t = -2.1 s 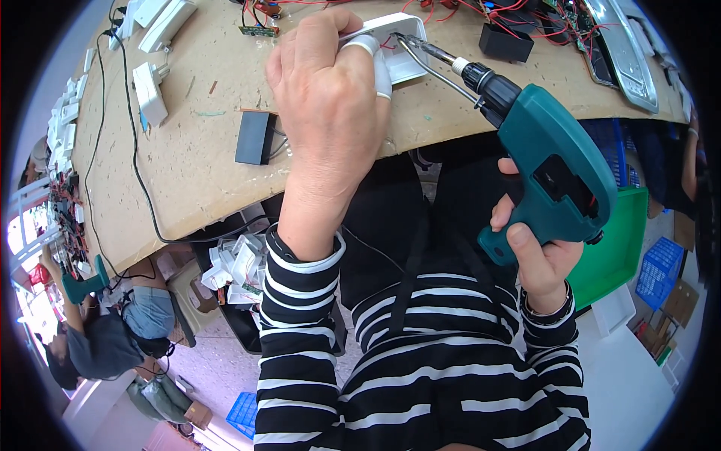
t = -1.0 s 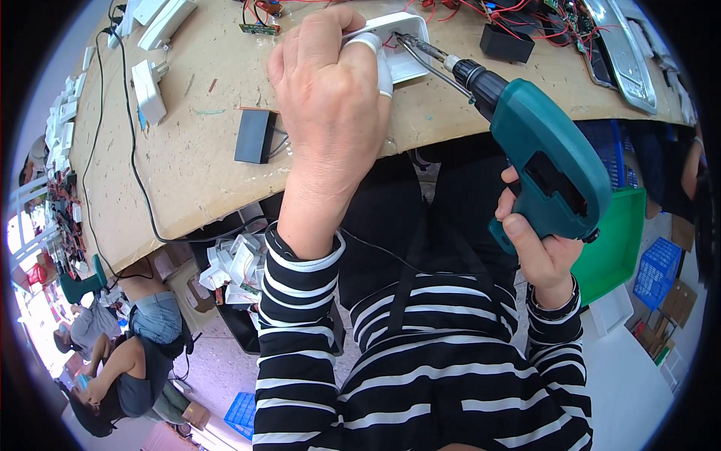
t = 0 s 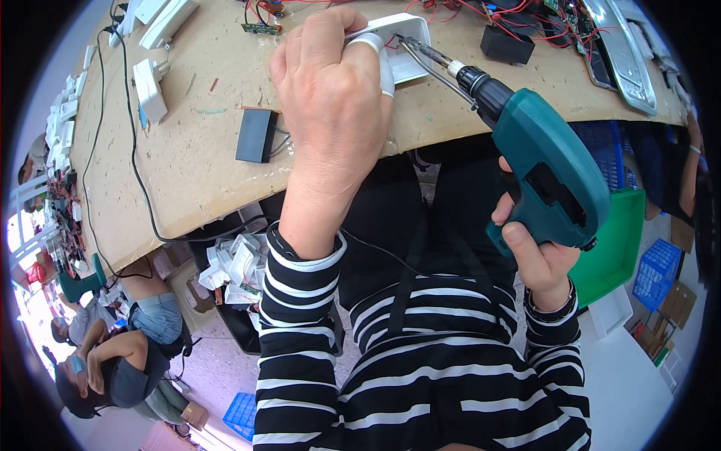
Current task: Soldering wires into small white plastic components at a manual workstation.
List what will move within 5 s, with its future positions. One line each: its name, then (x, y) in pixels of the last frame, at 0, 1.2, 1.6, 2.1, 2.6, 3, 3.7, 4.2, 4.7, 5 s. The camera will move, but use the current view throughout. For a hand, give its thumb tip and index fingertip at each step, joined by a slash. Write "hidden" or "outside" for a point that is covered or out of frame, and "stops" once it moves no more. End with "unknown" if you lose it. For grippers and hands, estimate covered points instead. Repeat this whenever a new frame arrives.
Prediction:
teal soldering gun: (541, 161) (568, 184) (571, 187) (569, 186) (569, 186) (569, 186) (574, 189) stops
right hand: (503, 231)/(532, 156) (527, 243)/(564, 168) (531, 246)/(568, 170) (530, 245)/(567, 170) (530, 247)/(567, 172) (531, 246)/(567, 171) (534, 250)/(567, 174) stops

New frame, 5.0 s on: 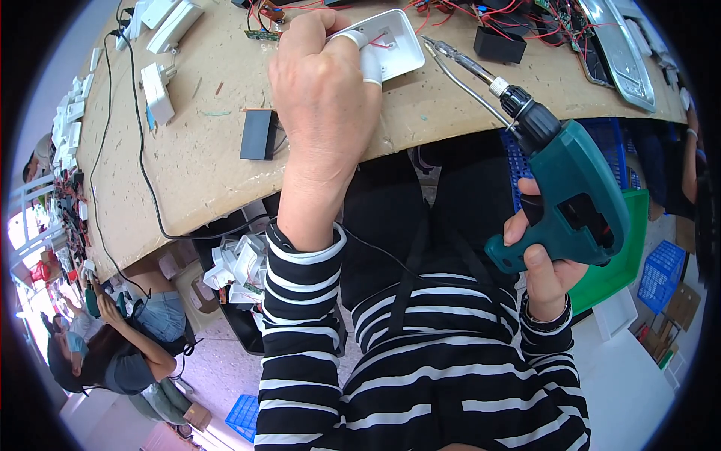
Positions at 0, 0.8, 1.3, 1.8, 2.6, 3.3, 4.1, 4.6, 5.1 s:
teal soldering gun: (570, 185) (551, 205) (564, 203) (575, 186) (592, 161) (601, 147) (622, 168) (624, 173) (627, 163)
white plastic casing: (382, 47) (366, 49) (365, 50) (367, 51) (330, 21) (322, 26) stops
white plastic casing: (158, 94) (158, 94) (158, 94) (158, 94) (158, 94) (198, 64) (441, 67) (424, 73) (424, 73)
circuit board with red wires and black box: (259, 134) (262, 136) (259, 136) (260, 135) (240, 128) (311, 75) stops
left hand: (363, 51)/(359, 37) (399, 108)/(396, 108) (395, 109)/(395, 108) (386, 109)/(387, 104) (323, 57)/(319, 45) (222, 97)/(207, 75) (417, 58)/(436, 36) (426, 22)/(419, 23) outside
right hand: (530, 248)/(564, 172) (537, 259)/(538, 201) (552, 254)/(553, 200) (574, 231)/(563, 188) (591, 217)/(578, 167) (601, 203)/(583, 153) (619, 227)/(607, 171) (617, 223)/(608, 175) (621, 214)/(610, 164)

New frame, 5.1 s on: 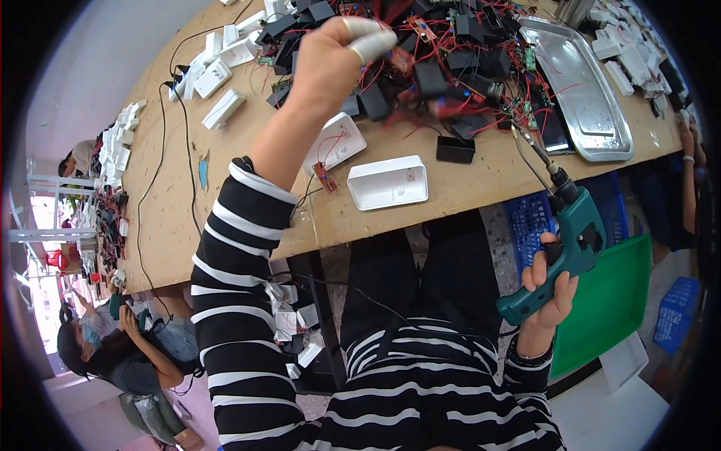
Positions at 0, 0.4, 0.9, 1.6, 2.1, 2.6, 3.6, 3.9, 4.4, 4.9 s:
teal soldering gun: (577, 225) (579, 224) (564, 223) (516, 211) (497, 202) (481, 183) (494, 300) (489, 287) (487, 277) (486, 273)
circuit board with red wires and black box: (401, 65) (309, 13) (308, 98) (315, 211) (310, 210) (310, 212) (320, 210) stops
left hand: (386, 39)/(381, 31) outside (290, 135)/(293, 116) (388, 219)/(385, 210) (382, 215)/(376, 206) (382, 211)/(377, 201) (399, 189)/(390, 180) stops
right hand: (568, 272)/(563, 229) (567, 272)/(564, 224) (554, 281)/(547, 225) (512, 264)/(502, 209) (494, 246)/(484, 194) (476, 216)/(468, 173) (452, 341)/(477, 294) (449, 331)/(475, 285) (448, 324)/(475, 277) (448, 321)/(474, 276)

